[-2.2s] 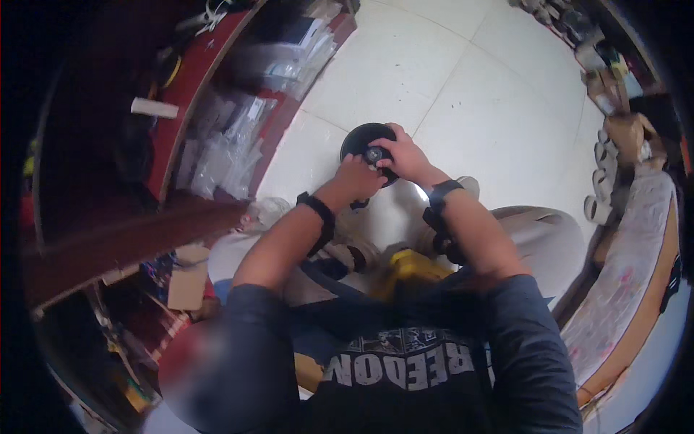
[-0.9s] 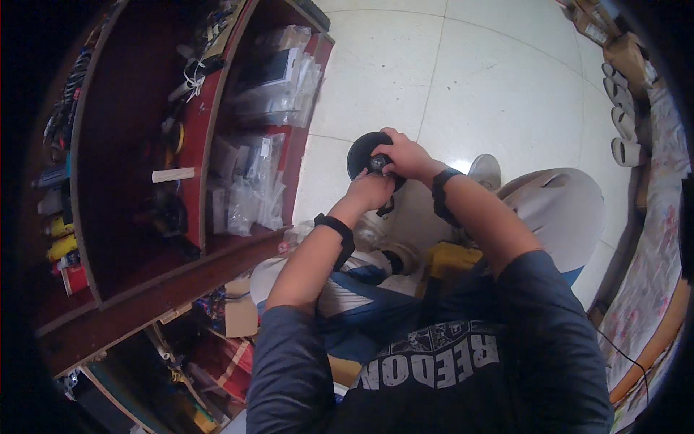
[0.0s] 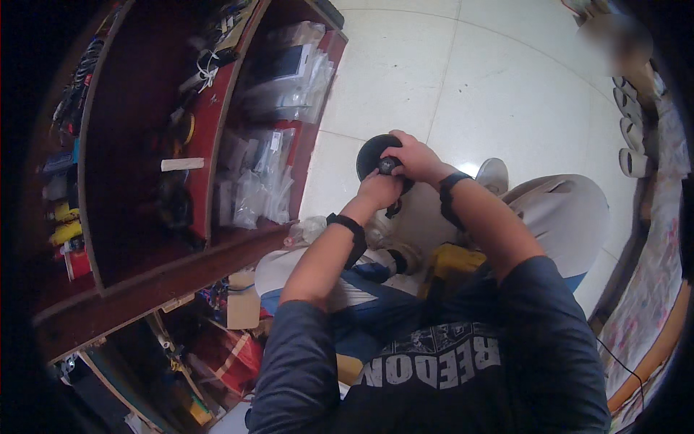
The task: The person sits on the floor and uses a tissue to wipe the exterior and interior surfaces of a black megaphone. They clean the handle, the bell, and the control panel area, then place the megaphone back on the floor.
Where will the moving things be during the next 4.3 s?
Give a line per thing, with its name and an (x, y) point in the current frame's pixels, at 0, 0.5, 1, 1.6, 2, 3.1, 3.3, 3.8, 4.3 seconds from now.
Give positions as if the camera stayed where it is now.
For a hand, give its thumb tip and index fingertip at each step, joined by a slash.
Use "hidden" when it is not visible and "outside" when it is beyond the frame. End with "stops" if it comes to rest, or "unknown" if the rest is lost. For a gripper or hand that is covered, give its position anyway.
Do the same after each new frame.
black megaphone: (384, 165) (385, 162) (385, 164) (388, 166) (391, 167) (364, 124) (353, 117) (353, 68) (331, 74)
crumpled white tissue: hidden (380, 174) (387, 194) (337, 137) (299, 119) (281, 118) (273, 119) (258, 124) hidden
left hand: (397, 186)/(395, 186) (382, 189)/(386, 182) (385, 199)/(394, 193) (327, 145)/(344, 133) (285, 124)/(302, 114) (267, 123)/(276, 113) (259, 125)/(267, 113) (244, 131)/(249, 119) (279, 132)/(287, 120)
right hand: (396, 173)/(383, 156) (396, 169)/(384, 151) (396, 171)/(383, 154) (399, 175)/(386, 154) (401, 171)/(386, 141) (378, 131)/(367, 99) (380, 115)/(370, 78) (399, 44)/(389, 36) (385, 53)/(370, 49)

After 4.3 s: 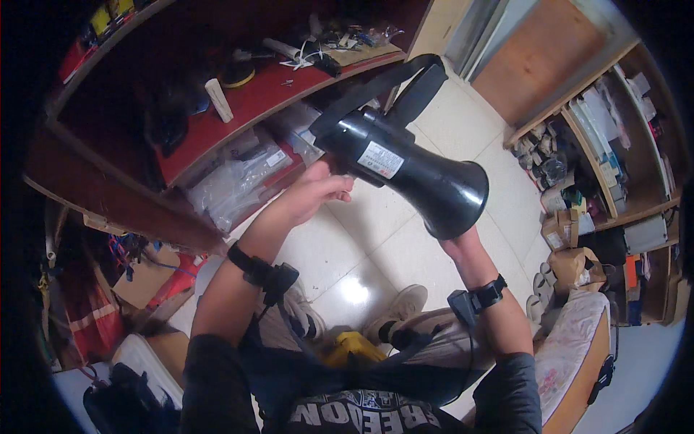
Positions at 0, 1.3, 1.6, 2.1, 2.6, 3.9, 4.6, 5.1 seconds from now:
black megaphone: (401, 168) (373, 223) (372, 228) (372, 226) (373, 189) (399, 160) (406, 179) (406, 184)
crumpled white tissue: hidden (346, 204) (342, 206) (338, 207) (356, 179) (428, 227) (407, 241) (405, 232)
left hand: (347, 175)/(351, 169) (377, 231)/(372, 196) (371, 233)/(372, 199) (364, 235)/(370, 196) (354, 179)/(361, 157) (423, 233)/(429, 223) (416, 240)/(419, 228) (414, 222)/(415, 213)
right hand: (447, 189)/(436, 176) (415, 213)/(421, 195) (417, 232)/(422, 206) (405, 245)/(415, 230) (416, 197)/(398, 217) (436, 183)/(406, 185) (436, 196)/(409, 195) (427, 205)/(408, 210)

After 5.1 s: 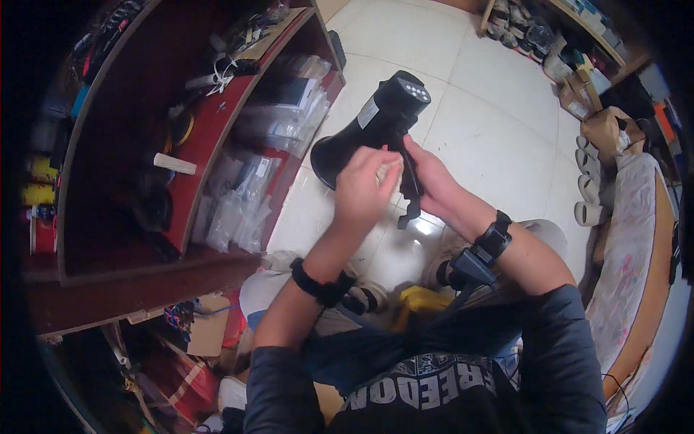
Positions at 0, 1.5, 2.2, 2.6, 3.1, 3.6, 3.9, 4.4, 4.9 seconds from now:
black megaphone: (371, 128) (358, 124) (354, 121) (383, 130) (383, 150) (387, 137) (391, 142) (384, 144) (396, 124)
crumpled white tissue: (391, 179) (373, 147) (375, 161) (377, 170) (380, 159) (373, 158) (372, 163) (370, 170) (370, 176)
left hand: (395, 164)/(392, 154) (384, 153)/(381, 144) (407, 175)/(406, 164) (388, 167)/(385, 155) (380, 163)/(378, 154) (383, 163)/(381, 154) (400, 182)/(399, 172) (383, 172)/(381, 163) (373, 172)/(372, 161)
right hand: (406, 137)/(389, 152) (404, 137)/(378, 148) (405, 133)/(380, 144) (402, 137)/(382, 153) (390, 165)/(378, 180) (399, 157)/(387, 169) (401, 156)/(388, 167) (393, 161)/(386, 170) (381, 165)/(383, 154)

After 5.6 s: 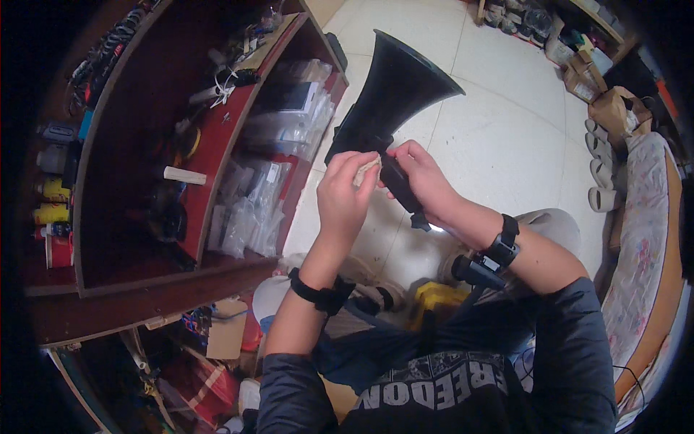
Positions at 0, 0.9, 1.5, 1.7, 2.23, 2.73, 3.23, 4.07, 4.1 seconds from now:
black megaphone: (385, 106) (394, 109) (400, 115) (401, 112) (398, 114) (402, 92) (352, 85) (324, 140) (325, 141)
crumpled white tissue: (367, 169) (388, 159) (381, 152) (384, 154) (391, 161) (414, 176) (377, 170) stops
left hand: (375, 167)/(372, 155) (387, 162)/(388, 153) (382, 157)/(383, 148) (395, 175)/(399, 166) (390, 165)/(393, 156) (409, 181)/(413, 170) (383, 167)/(383, 155) (373, 168)/(376, 159) (374, 169)/(376, 161)
right hand: (395, 156)/(388, 153) (401, 151)/(395, 147) (398, 159)/(392, 157) (406, 154)/(398, 152) (401, 157)/(393, 153) (415, 138)/(402, 128) (396, 142)/(384, 139) (399, 192)/(383, 158) (398, 193)/(384, 160)

